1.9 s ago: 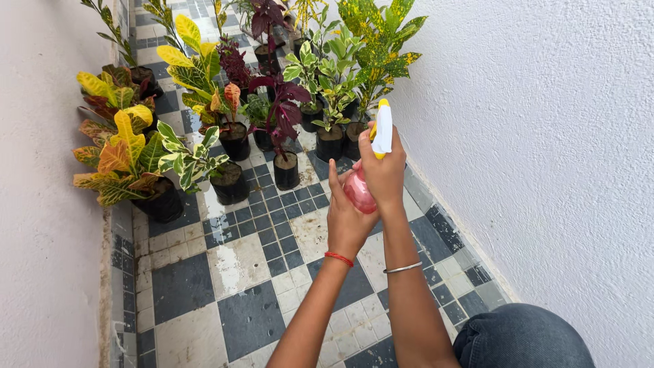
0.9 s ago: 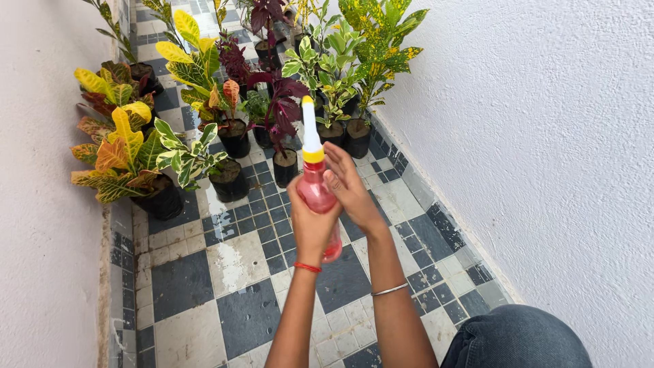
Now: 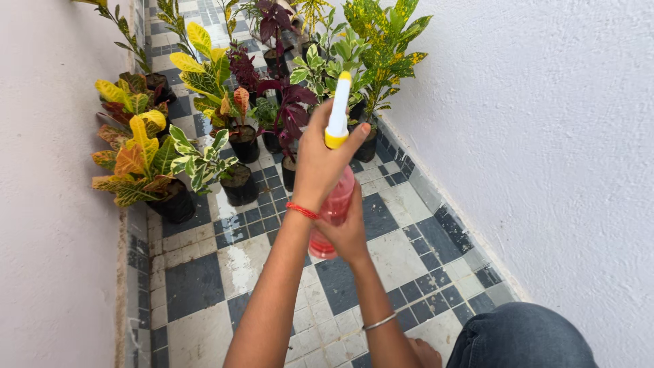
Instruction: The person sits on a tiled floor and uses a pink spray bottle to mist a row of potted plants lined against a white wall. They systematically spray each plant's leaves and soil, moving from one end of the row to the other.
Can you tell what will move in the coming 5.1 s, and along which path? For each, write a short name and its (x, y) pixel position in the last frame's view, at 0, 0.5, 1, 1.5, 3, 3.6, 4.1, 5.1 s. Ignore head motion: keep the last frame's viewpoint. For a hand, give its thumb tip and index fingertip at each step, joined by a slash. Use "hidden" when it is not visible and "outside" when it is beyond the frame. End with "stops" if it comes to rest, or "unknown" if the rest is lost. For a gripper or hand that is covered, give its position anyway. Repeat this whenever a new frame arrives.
pink spray bottle with white and yellow nozzle: (333, 182) (349, 221) (345, 222) (337, 223) (295, 249) (231, 259) (235, 278) (191, 198)
left hand: (369, 128)/(341, 105) (380, 176)/(367, 166) (366, 177)/(355, 171) (355, 174)/(343, 170) (293, 196)/(284, 196) (210, 212)/(200, 214) (214, 230)/(207, 232) (159, 131)/(151, 138)
right hand: (310, 214)/(345, 172) (323, 235)/(355, 211) (321, 235)/(347, 211) (319, 238)/(340, 214) (280, 267)/(293, 239) (221, 289)/(228, 241) (226, 302)/(232, 259) (176, 217)/(194, 184)

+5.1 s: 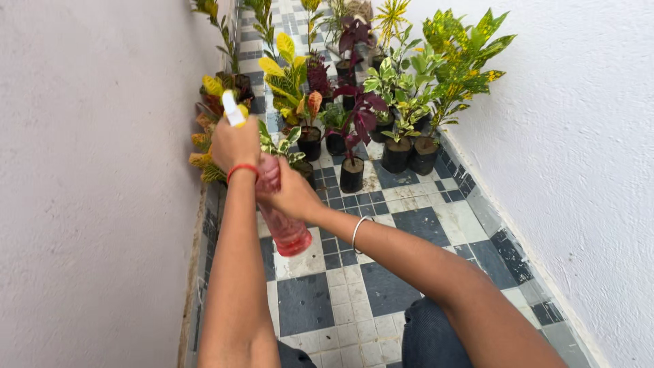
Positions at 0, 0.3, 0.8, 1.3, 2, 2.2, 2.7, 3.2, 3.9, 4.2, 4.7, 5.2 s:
pink spray bottle with white and yellow nozzle: (269, 181) (288, 179) (305, 174) (333, 170) (369, 153) (377, 156) (380, 172) (377, 176) (355, 178) (328, 183) (301, 191) (289, 198)
left hand: (253, 117)/(244, 123) (277, 124)/(269, 128) (295, 121)/(287, 124) (336, 118)/(325, 119) (382, 101)/(370, 96) (392, 104)/(377, 102) (402, 125)/(388, 121) (402, 130)/(388, 123) (371, 124)/(358, 125) (338, 128)/(326, 129) (304, 137)/(292, 139) (275, 140)/(264, 149)
right hand: (256, 196)/(272, 169) (276, 195)/(292, 161) (292, 193)/(311, 159) (316, 186)/(340, 152) (350, 166)/(380, 134) (358, 172)/(386, 140) (362, 184)/(391, 150) (359, 185)/(388, 151) (338, 184)/(365, 147) (313, 191)/(337, 154) (287, 199)/(307, 163) (279, 201)/(291, 166)

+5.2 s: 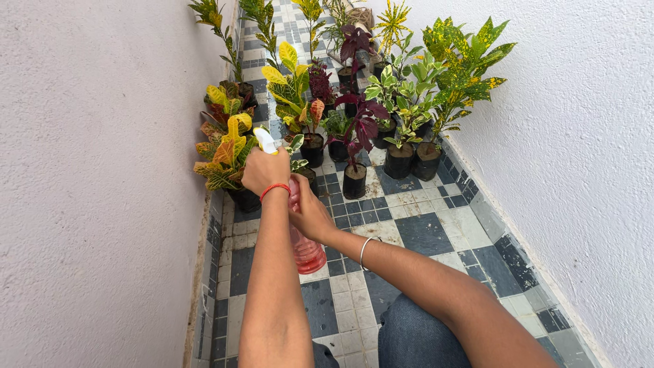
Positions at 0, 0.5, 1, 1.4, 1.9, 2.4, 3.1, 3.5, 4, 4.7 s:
pink spray bottle with white and yellow nozzle: (291, 204) (289, 212) (320, 209) (349, 204) (389, 200) (431, 192) (437, 209) (426, 224) (405, 235) (332, 250)
left hand: (277, 147)/(266, 156) (275, 157)/(265, 166) (320, 160)/(307, 165) (354, 156)/(343, 159) (399, 154)/(386, 154) (451, 148)/(437, 142) (456, 167)/(441, 163) (446, 184)/(430, 180) (410, 195)/(396, 186) (323, 205)/(312, 203)
right hand: (281, 207)/(293, 173) (276, 213)/(288, 181) (307, 214)/(323, 183) (335, 209)/(355, 180) (375, 206)/(396, 176) (414, 197)/(439, 164) (422, 215)/(442, 181) (412, 235)/(427, 200) (393, 253)/(403, 216) (324, 270)/(326, 227)

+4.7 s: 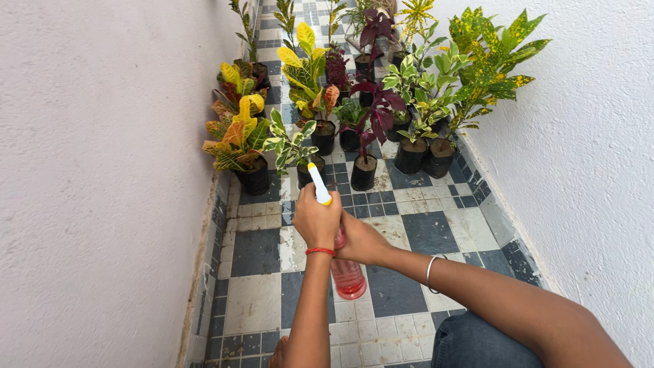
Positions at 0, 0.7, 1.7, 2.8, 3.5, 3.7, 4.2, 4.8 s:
pink spray bottle with white and yellow nozzle: (336, 237) (303, 240) (286, 182) (310, 182) (348, 164) (362, 160) (392, 158) (412, 161)
left hand: (331, 191)/(320, 188) (288, 193)/(275, 191) (319, 202)/(276, 187) (338, 207)/(300, 191) (370, 201)/(326, 182) (382, 208)/(341, 189) (408, 214)/(373, 189) (426, 218)/(393, 195)
right hand: (326, 256)/(332, 213) (293, 259)/(294, 215) (231, 123)/(246, 107) (273, 122)/(281, 115) (338, 95)/(340, 92) (356, 89)/(356, 88) (391, 87)/(393, 84) (406, 97)/(416, 93)

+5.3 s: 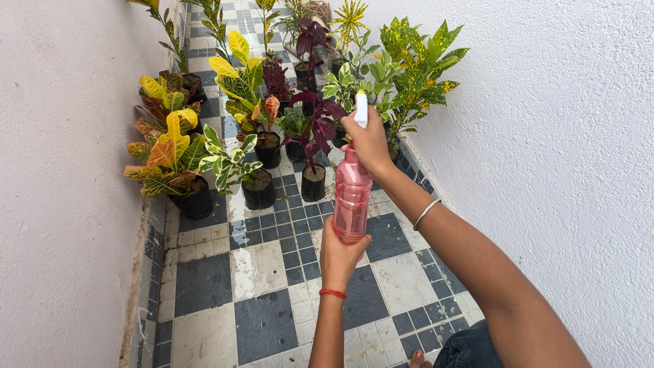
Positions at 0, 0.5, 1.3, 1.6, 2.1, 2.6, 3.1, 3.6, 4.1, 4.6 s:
pink spray bottle with white and yellow nozzle: (353, 178) (311, 190) (276, 214) (267, 217) (261, 218) (261, 233) (266, 233) (274, 239) (304, 227) (305, 232)
left hand: (370, 237)/(339, 216) (342, 236)/(307, 227) (314, 246)/(282, 244) (311, 244)/(280, 244) (306, 244)/(270, 245) (304, 244)/(264, 246) (305, 245)/(268, 245) (317, 244)/(279, 249) (336, 253)/(299, 243) (341, 254)/(303, 250)
right hand: (344, 118)/(349, 117) (290, 127)/(296, 131) (238, 154)/(249, 153) (217, 164)/(227, 153) (214, 167)/(221, 161) (207, 199)/(212, 196) (208, 196)/(214, 192) (212, 207)/(220, 203) (271, 175)/(276, 176) (264, 191)/(268, 189)

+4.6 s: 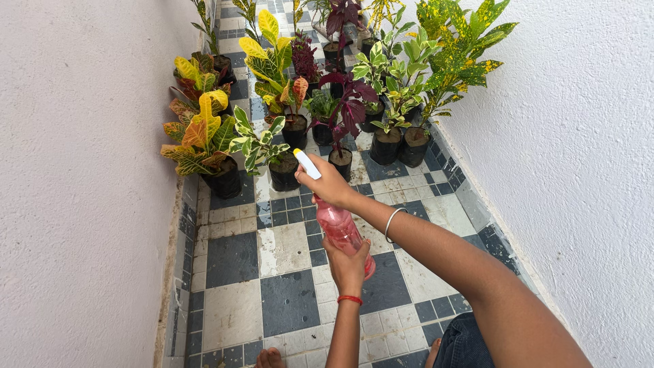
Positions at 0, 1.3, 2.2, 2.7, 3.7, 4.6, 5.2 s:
pink spray bottle with white and yellow nozzle: (334, 217) (351, 217) (370, 194) (390, 158) (405, 181) (393, 204) (391, 219)
left hand: (369, 241)/(330, 235) (375, 247)/(345, 229) (386, 231)/(358, 207) (402, 197)/(369, 170) (413, 227)/(382, 183) (406, 246)/(381, 218) (400, 262)/(373, 236)
right hand: (296, 174)/(299, 172) (323, 161)/(330, 165) (363, 129)/(370, 136) (404, 84)/(405, 90) (424, 107)/(427, 115) (392, 141)/(400, 142) (397, 162)/(400, 164)

